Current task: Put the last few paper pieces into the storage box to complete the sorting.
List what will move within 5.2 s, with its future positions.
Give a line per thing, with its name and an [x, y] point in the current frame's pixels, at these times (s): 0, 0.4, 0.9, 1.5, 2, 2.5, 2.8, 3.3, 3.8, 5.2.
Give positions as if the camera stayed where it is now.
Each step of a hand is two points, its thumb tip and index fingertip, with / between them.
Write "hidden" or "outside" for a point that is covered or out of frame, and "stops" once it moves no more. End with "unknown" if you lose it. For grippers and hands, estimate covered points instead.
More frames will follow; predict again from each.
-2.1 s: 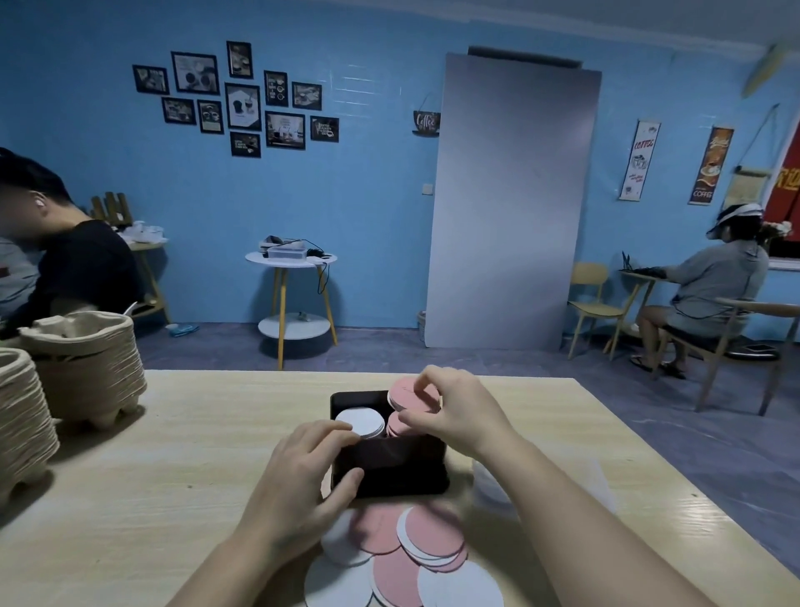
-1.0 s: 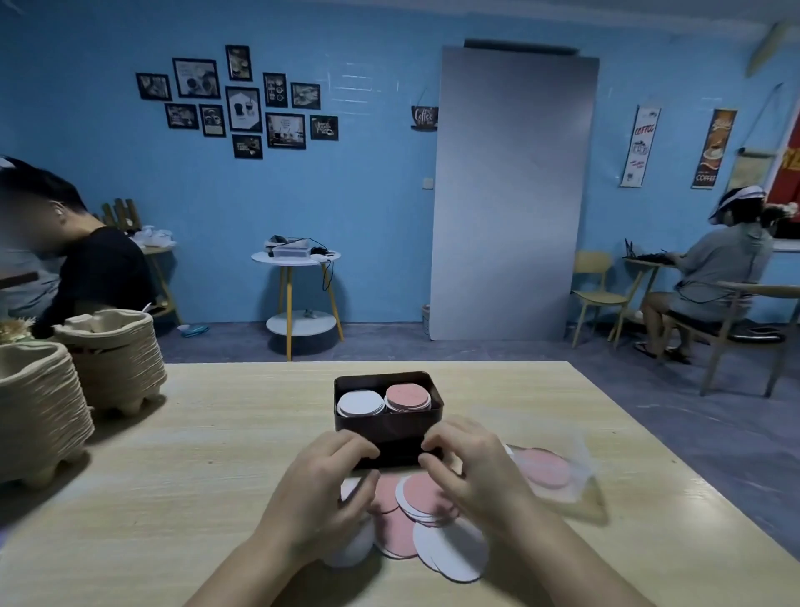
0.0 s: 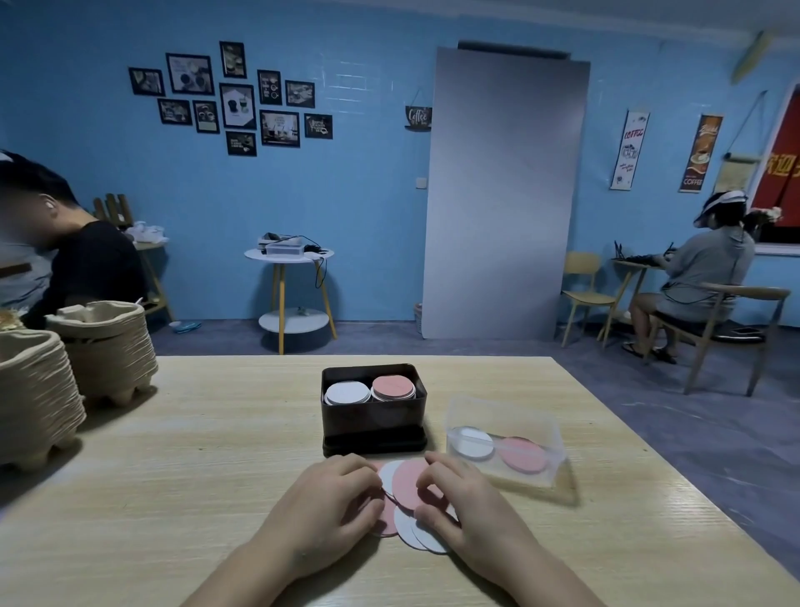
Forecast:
thick stack of white and pink paper discs: [416, 483] [427, 478] [429, 477] [414, 477] [383, 481] [394, 478] [408, 477] [407, 478] [408, 477] [390, 477]
left hand: [383, 501]/[383, 492] [402, 495]/[399, 470] [397, 498]/[386, 489] [362, 516]/[357, 485] [366, 510]/[365, 467] [361, 504]/[368, 473] [359, 498]/[351, 497] [350, 502]/[340, 491] [356, 506]/[348, 490] [359, 506]/[369, 483]
right hand: [417, 511]/[425, 496] [426, 506]/[436, 486] [428, 504]/[438, 484] [409, 506]/[409, 470] [387, 512]/[389, 469] [388, 510]/[395, 478] [400, 510]/[413, 483] [400, 513]/[415, 486] [399, 513]/[416, 485] [383, 514]/[388, 471]

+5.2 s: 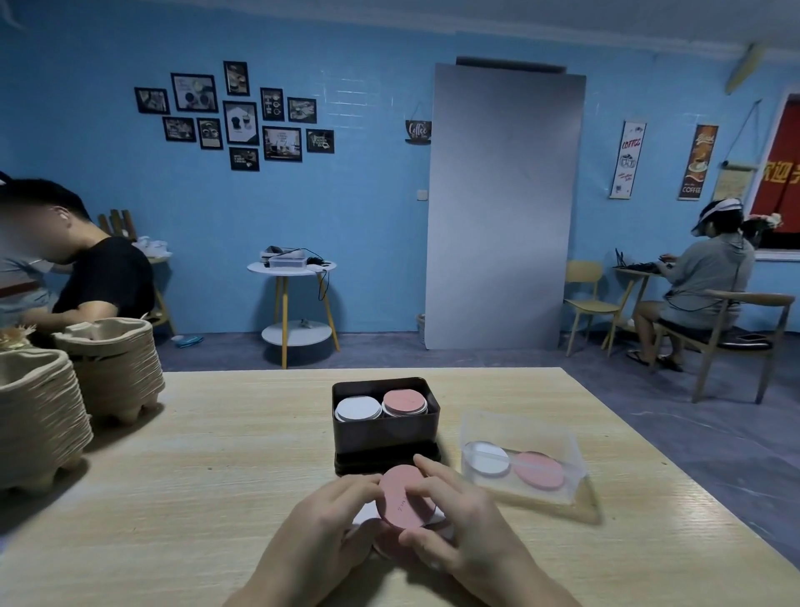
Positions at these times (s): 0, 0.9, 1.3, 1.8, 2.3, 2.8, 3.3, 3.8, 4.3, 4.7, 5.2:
thick stack of white and pink paper discs: [406, 497] [468, 505] [473, 497] [419, 507] [434, 508] [436, 505] [421, 515] [425, 512] [401, 494] [408, 509] [408, 506]
left hand: [376, 528]/[386, 503] [440, 519]/[425, 487] [427, 522]/[417, 490] [420, 533]/[409, 496] [353, 513]/[351, 493] [361, 525]/[353, 491] [415, 551]/[400, 510] [398, 528]/[396, 520] [370, 543]/[369, 493] [347, 571]/[340, 518] [362, 556]/[349, 513]
right hand: [401, 536]/[405, 490] [462, 540]/[473, 509] [466, 531]/[481, 505] [427, 543]/[419, 475] [436, 546]/[438, 505] [437, 545]/[444, 509] [425, 559]/[426, 499] [428, 554]/[436, 515] [404, 531]/[412, 493] [407, 546]/[419, 511] [408, 541]/[421, 510]

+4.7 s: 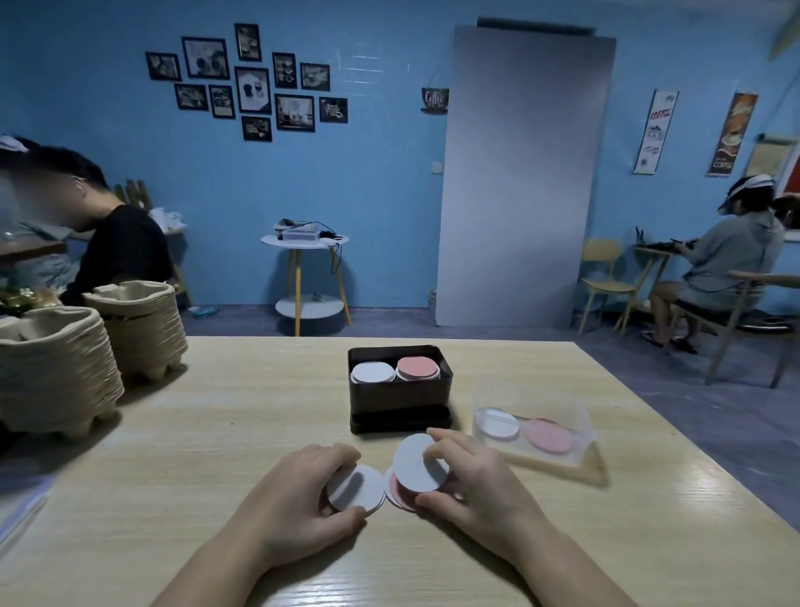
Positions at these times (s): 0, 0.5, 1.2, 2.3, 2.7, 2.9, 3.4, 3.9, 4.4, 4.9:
thick stack of white and pink paper discs: [421, 463] [422, 461] [415, 459] [414, 468] [414, 410] [401, 363] [373, 358] [373, 367] stops
left hand: [364, 516]/[357, 469] [378, 502]/[366, 465] [403, 490]/[398, 448] [398, 486]/[402, 468] [369, 436]/[372, 404] [364, 412]/[368, 379] [359, 409]/[365, 380] [357, 410]/[365, 380] [381, 468]/[383, 452] [387, 500]/[389, 471]
right hand: [420, 496]/[432, 466] [421, 492]/[433, 465] [414, 490]/[436, 468] [410, 497]/[435, 475] [414, 444]/[435, 423] [398, 388]/[417, 370] [368, 374]/[385, 358] [427, 359]/[420, 360] [435, 452]/[433, 448] [439, 479]/[443, 471]

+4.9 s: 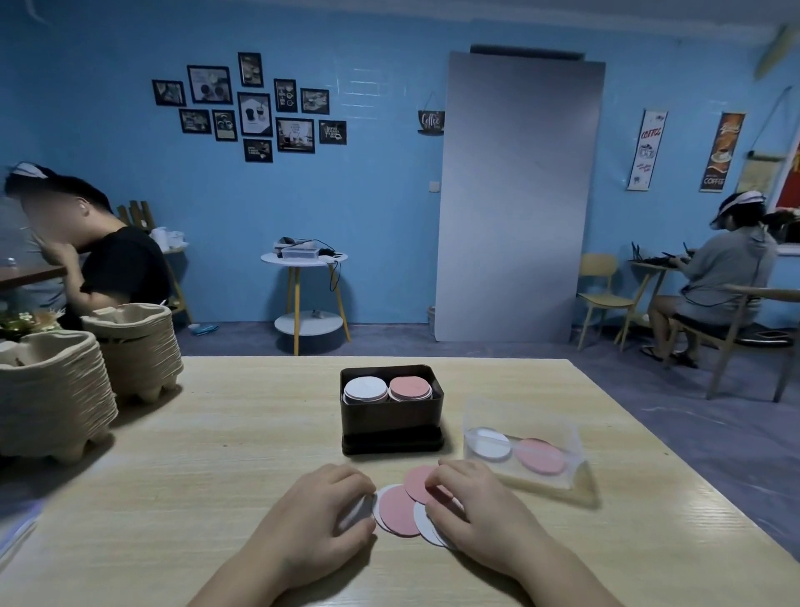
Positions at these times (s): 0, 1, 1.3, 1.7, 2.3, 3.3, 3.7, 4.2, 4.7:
small stack of white and pink paper discs: [422, 483] [420, 473] [391, 489] [394, 487] [413, 476] [431, 470] [428, 473] [428, 471] [402, 481]
left hand: [375, 524]/[378, 494] [346, 503]/[340, 464] [387, 523]/[378, 478] [381, 523]/[376, 469] [391, 501]/[393, 472] [366, 506]/[357, 455] [378, 522]/[375, 458] [384, 510]/[377, 445] [393, 520]/[391, 465]
right hand: [428, 502]/[433, 494] [425, 496]/[426, 471] [399, 515]/[400, 465] [401, 512]/[401, 473] [413, 508]/[420, 481] [426, 496]/[432, 467] [423, 500]/[428, 466] [423, 498]/[427, 461] [412, 510]/[408, 476]

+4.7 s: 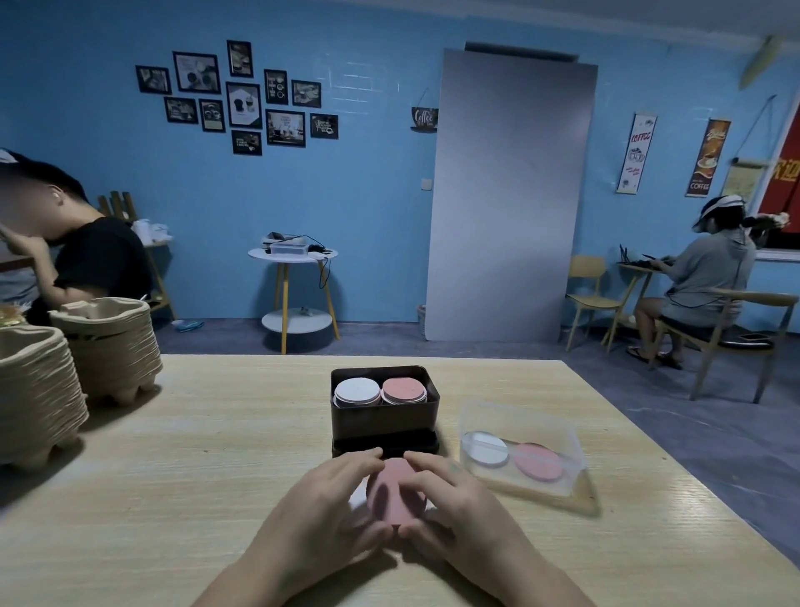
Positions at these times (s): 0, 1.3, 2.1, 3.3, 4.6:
small stack of white and pink paper discs: [396, 491] [414, 483] [400, 489] [403, 386] [406, 386]
pair of white paper discs: [437, 536] [437, 536] [437, 536] [437, 536] [454, 525]
left hand: [387, 533]/[385, 473] [373, 524]/[372, 470] [373, 519]/[378, 492] [357, 420]/[364, 408] [429, 551]/[426, 494]
right hand: [407, 522]/[403, 485] [410, 518]/[412, 476] [399, 525]/[412, 495] [398, 389]/[410, 378] [465, 549]/[471, 510]

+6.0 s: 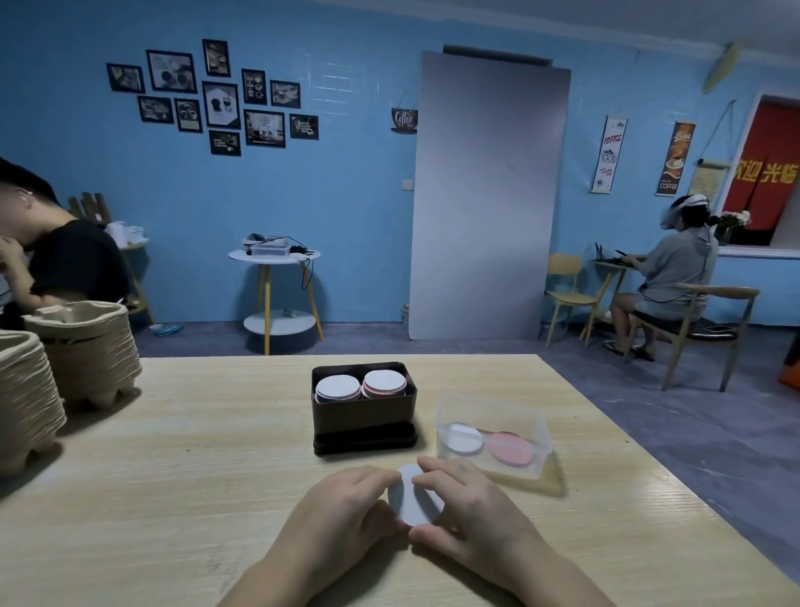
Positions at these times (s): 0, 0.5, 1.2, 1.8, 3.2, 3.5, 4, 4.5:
pair of white paper discs: [416, 496] [398, 426] [337, 383] stops
left hand: [395, 518]/[399, 483] [352, 424]/[353, 405] [321, 422]/[327, 404] [407, 419]/[415, 407] [518, 444]/[520, 434] [517, 440]/[522, 432] [509, 437]/[525, 434] [509, 442]/[528, 440]
right hand: [410, 533]/[414, 486] [391, 452]/[401, 413] [330, 392]/[344, 369] [492, 398]/[494, 398] [556, 436]/[541, 428] stops

